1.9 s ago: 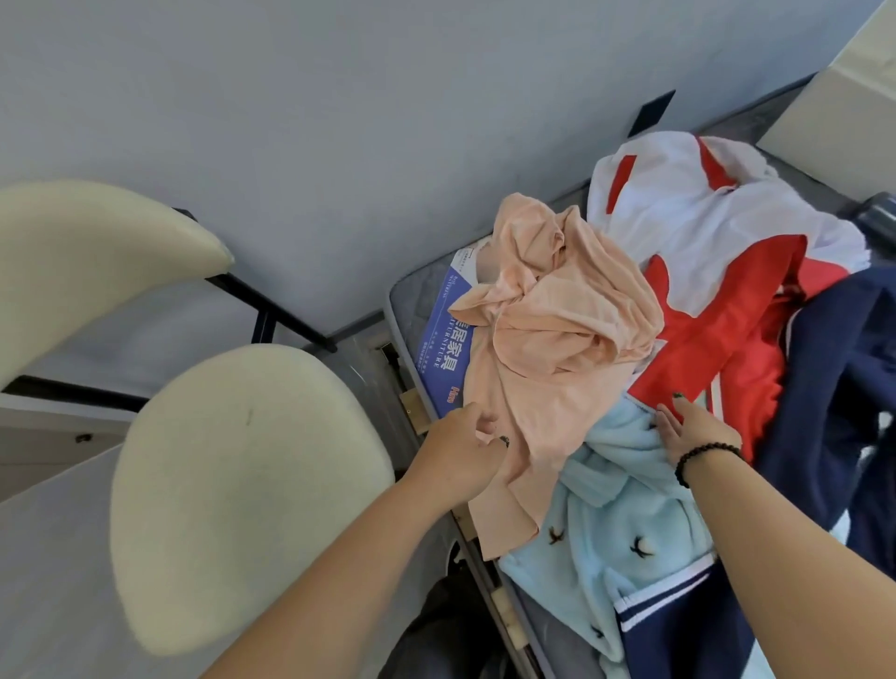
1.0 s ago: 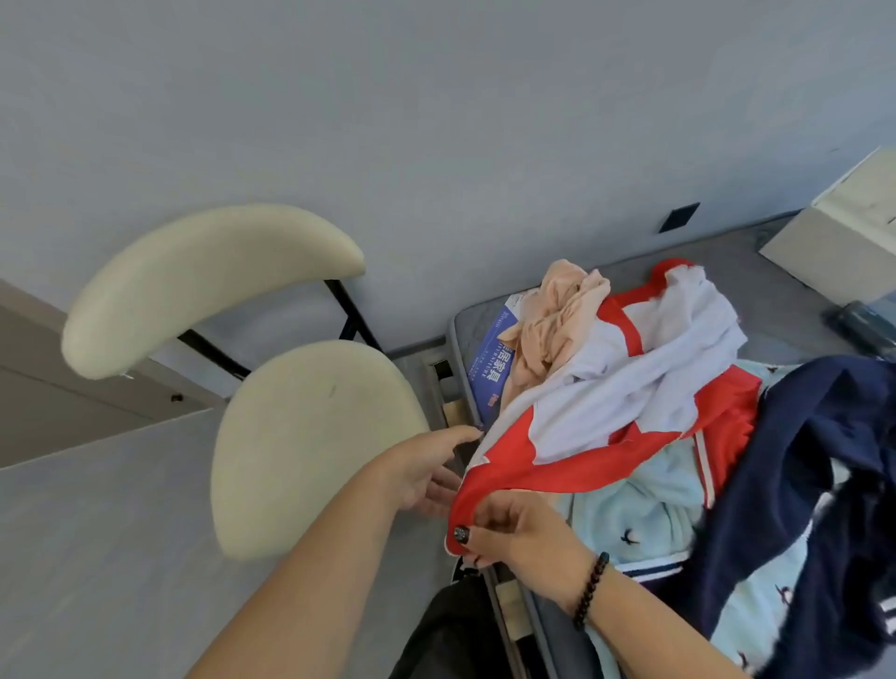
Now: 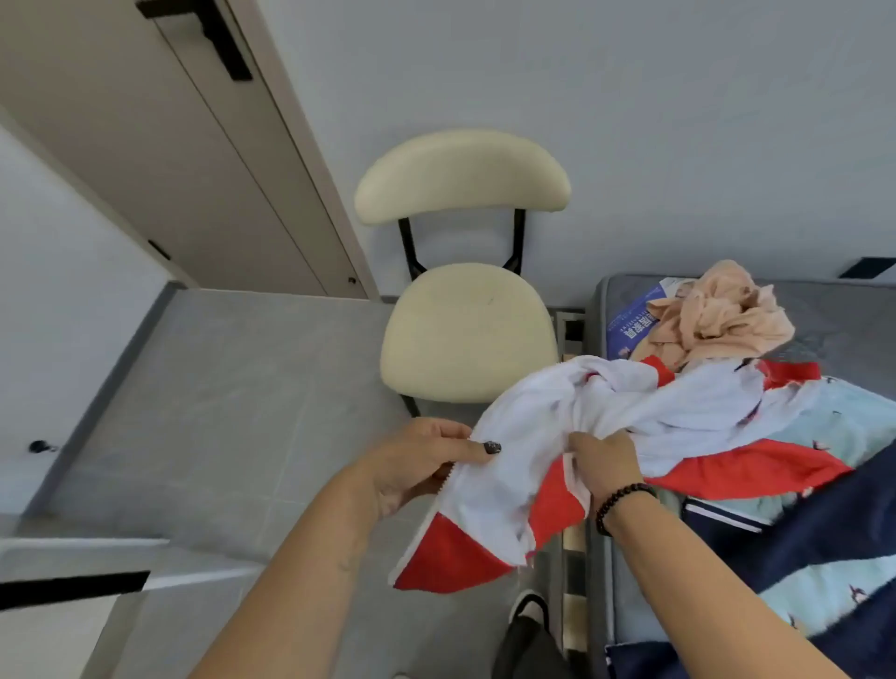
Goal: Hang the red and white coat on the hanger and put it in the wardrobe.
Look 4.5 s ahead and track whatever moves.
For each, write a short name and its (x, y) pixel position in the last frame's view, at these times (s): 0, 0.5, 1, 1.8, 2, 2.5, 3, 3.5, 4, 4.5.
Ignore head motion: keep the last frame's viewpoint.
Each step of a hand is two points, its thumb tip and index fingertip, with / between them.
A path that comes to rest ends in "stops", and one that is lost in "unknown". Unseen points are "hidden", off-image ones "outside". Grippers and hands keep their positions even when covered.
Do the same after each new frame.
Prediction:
red and white zip-up jacket: (588, 427) (325, 533) outside outside outside hidden hidden hidden hidden hidden
left hand: (501, 459)/(492, 460) (284, 441)/(313, 458) outside unknown
right hand: (572, 442)/(571, 432) (351, 534)/(331, 544) outside outside outside unknown

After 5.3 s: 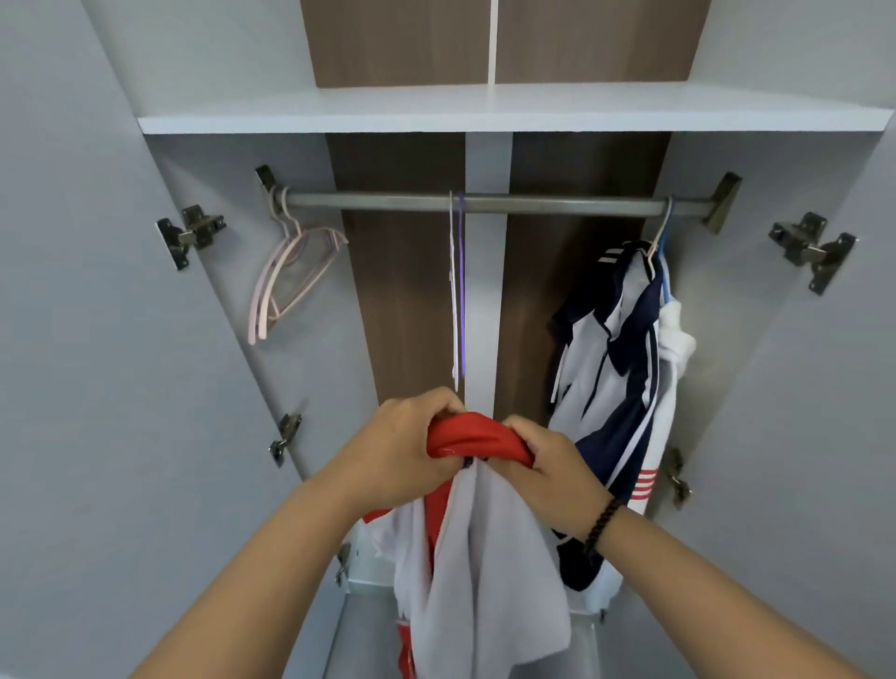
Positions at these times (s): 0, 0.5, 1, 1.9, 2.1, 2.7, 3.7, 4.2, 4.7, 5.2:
red and white zip-up jacket: (469, 546) (452, 444) (378, 405) (335, 402) (343, 406) (377, 493) outside outside outside outside
purple hanger: (462, 287) (462, 287) (462, 287) (483, 276) (498, 283) (564, 392) outside outside outside (546, 660)
left hand: (459, 458)/(470, 432) (381, 383)/(376, 332) (394, 335)/(385, 336) (347, 332)/(345, 336) (357, 334)/(350, 339) (391, 390)/(387, 394) (234, 602)/(238, 632) outside outside outside/(446, 643)
right hand: (482, 453)/(486, 452) (478, 369)/(490, 378) (468, 340)/(460, 334) (482, 283)/(473, 292) (498, 290)/(494, 303) (581, 420)/(574, 425) outside outside outside outside

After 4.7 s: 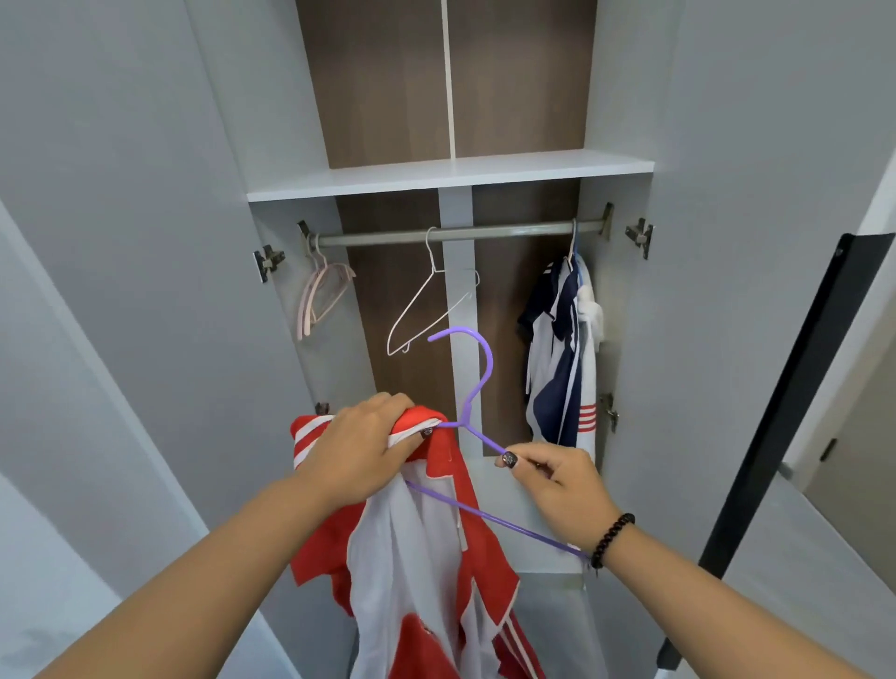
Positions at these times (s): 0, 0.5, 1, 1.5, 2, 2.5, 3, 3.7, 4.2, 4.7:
red and white zip-up jacket: (406, 553) (430, 521) (389, 489) (347, 505) (380, 490) (402, 462) (451, 451) (500, 405) (493, 352) (509, 328)
purple hanger: (465, 462) (498, 405) (471, 365) (352, 397) (384, 403) (423, 384) (450, 362) (518, 344) (512, 290) (526, 255)
left hand: (425, 428)/(420, 413) (458, 382)/(452, 379) (430, 337)/(425, 336) (295, 382)/(288, 390) (341, 393)/(330, 395) (388, 384)/(384, 378) (410, 347)/(404, 354) (473, 341)/(469, 349) (485, 325)/(479, 337) (498, 332)/(476, 337)
right hand: (508, 457)/(491, 458) (560, 464)/(554, 458) (472, 461)/(475, 464) (533, 435)/(524, 429) (519, 399)/(514, 407) (477, 361)/(462, 360) (528, 376)/(525, 355) (537, 335)/(551, 355) (522, 298)/(529, 315) (533, 264)/(540, 272)

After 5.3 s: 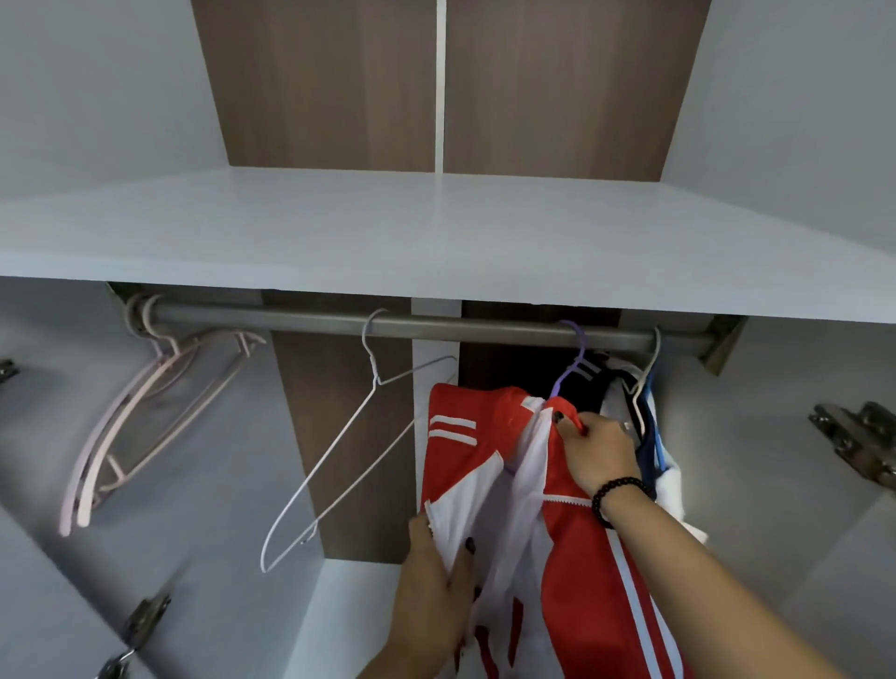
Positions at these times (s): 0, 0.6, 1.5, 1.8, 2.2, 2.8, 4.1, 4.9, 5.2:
red and white zip-up jacket: (525, 539) (549, 540) (531, 561) (507, 609) outside outside outside outside outside
left hand: (475, 537)/(441, 498) (493, 585)/(498, 516) outside/(397, 678) outside outside outside unknown
right hand: (564, 416)/(570, 443) (574, 531)/(561, 522) outside outside outside outside unknown

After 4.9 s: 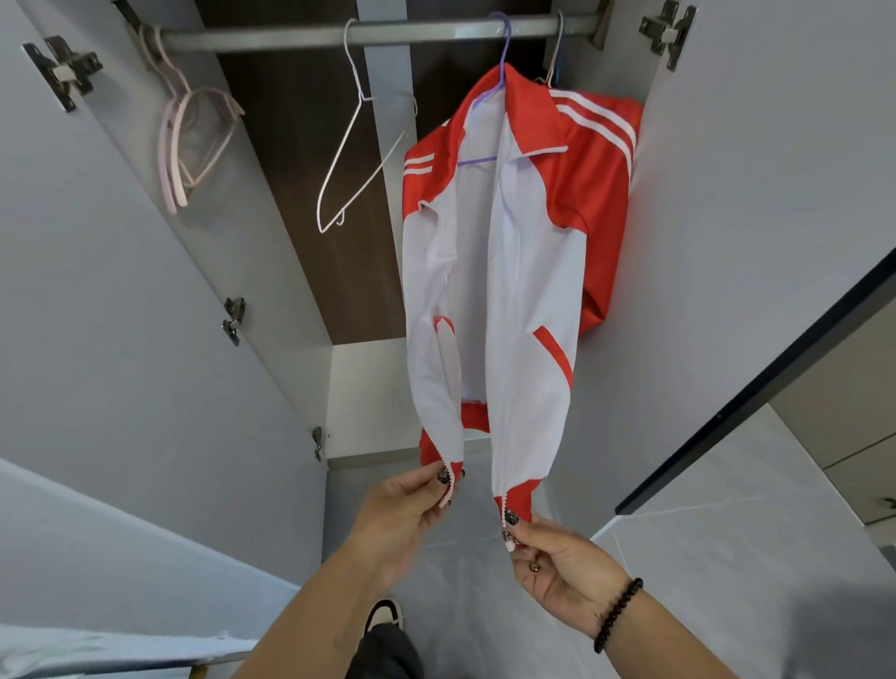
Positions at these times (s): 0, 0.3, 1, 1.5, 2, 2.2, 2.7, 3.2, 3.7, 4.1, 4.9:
red and white zip-up jacket: (504, 273) (505, 270) (515, 264) (510, 269) (505, 275) (504, 275) (492, 278) (481, 265) (457, 236) (442, 222) (428, 189)
left hand: (444, 481)/(454, 468) (467, 475)/(473, 467) (498, 449)/(488, 421) (490, 463)/(475, 426) (491, 482)/(478, 453) (485, 489)/(472, 464) (451, 481)/(444, 459) (423, 459)/(410, 437) (415, 401)/(408, 378) (394, 379)/(375, 380) (372, 293)/(368, 290)
right hand: (502, 531)/(496, 524) (500, 520)/(495, 505) (513, 501)/(511, 473) (493, 508)/(491, 480) (488, 502)/(489, 489) (481, 505)/(483, 499) (469, 483)/(467, 488) (462, 388)/(465, 381) (417, 368)/(412, 368) (414, 319)/(409, 314) (371, 265)/(367, 261)

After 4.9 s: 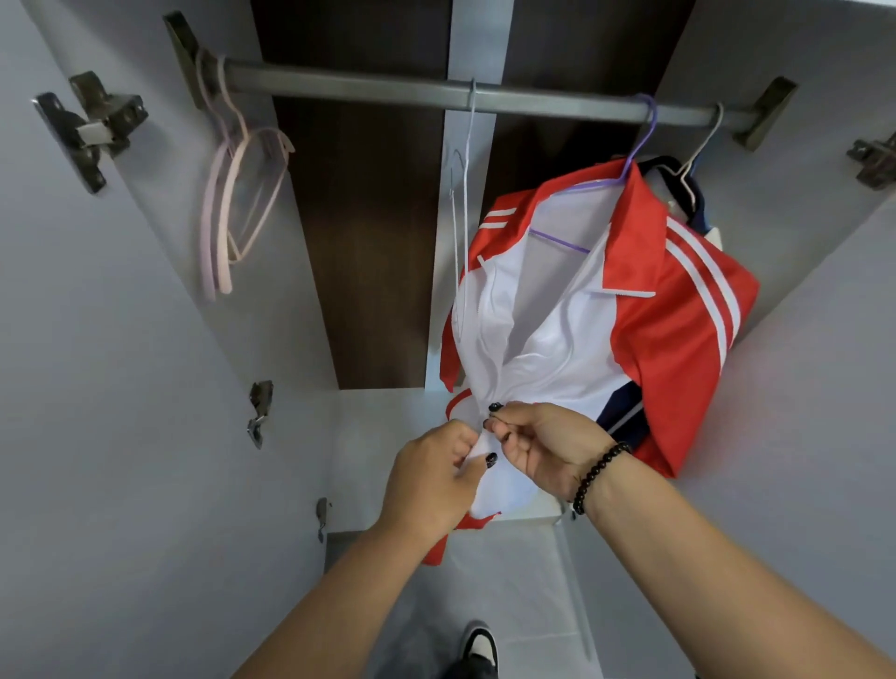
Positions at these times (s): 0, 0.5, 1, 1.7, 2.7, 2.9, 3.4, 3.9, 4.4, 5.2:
red and white zip-up jacket: (581, 329) (610, 302) (611, 289) (589, 287) (580, 294) (577, 290) (598, 284) (596, 285) (595, 309) (639, 306)
purple hanger: (613, 189) (613, 189) (613, 189) (613, 189) (613, 189) (613, 189) (613, 189) (613, 189) (632, 167) (678, 166)
left hand: (484, 450)/(479, 447) (500, 419)/(488, 423) (531, 363)/(525, 363) (533, 354)/(518, 347) (494, 362)/(485, 362) (501, 343)/(507, 340) (592, 263)/(599, 264) (632, 289)/(616, 291) (628, 281)/(623, 239) (668, 346)/(675, 326)
right hand: (491, 418)/(491, 417) (537, 357)/(536, 355) (534, 346)/(537, 341) (537, 303)/(540, 295) (552, 259)/(554, 253) (549, 290)/(553, 287) (679, 284)/(686, 297) (622, 331)/(633, 357) (636, 351)/(629, 350) (706, 391)/(701, 381)

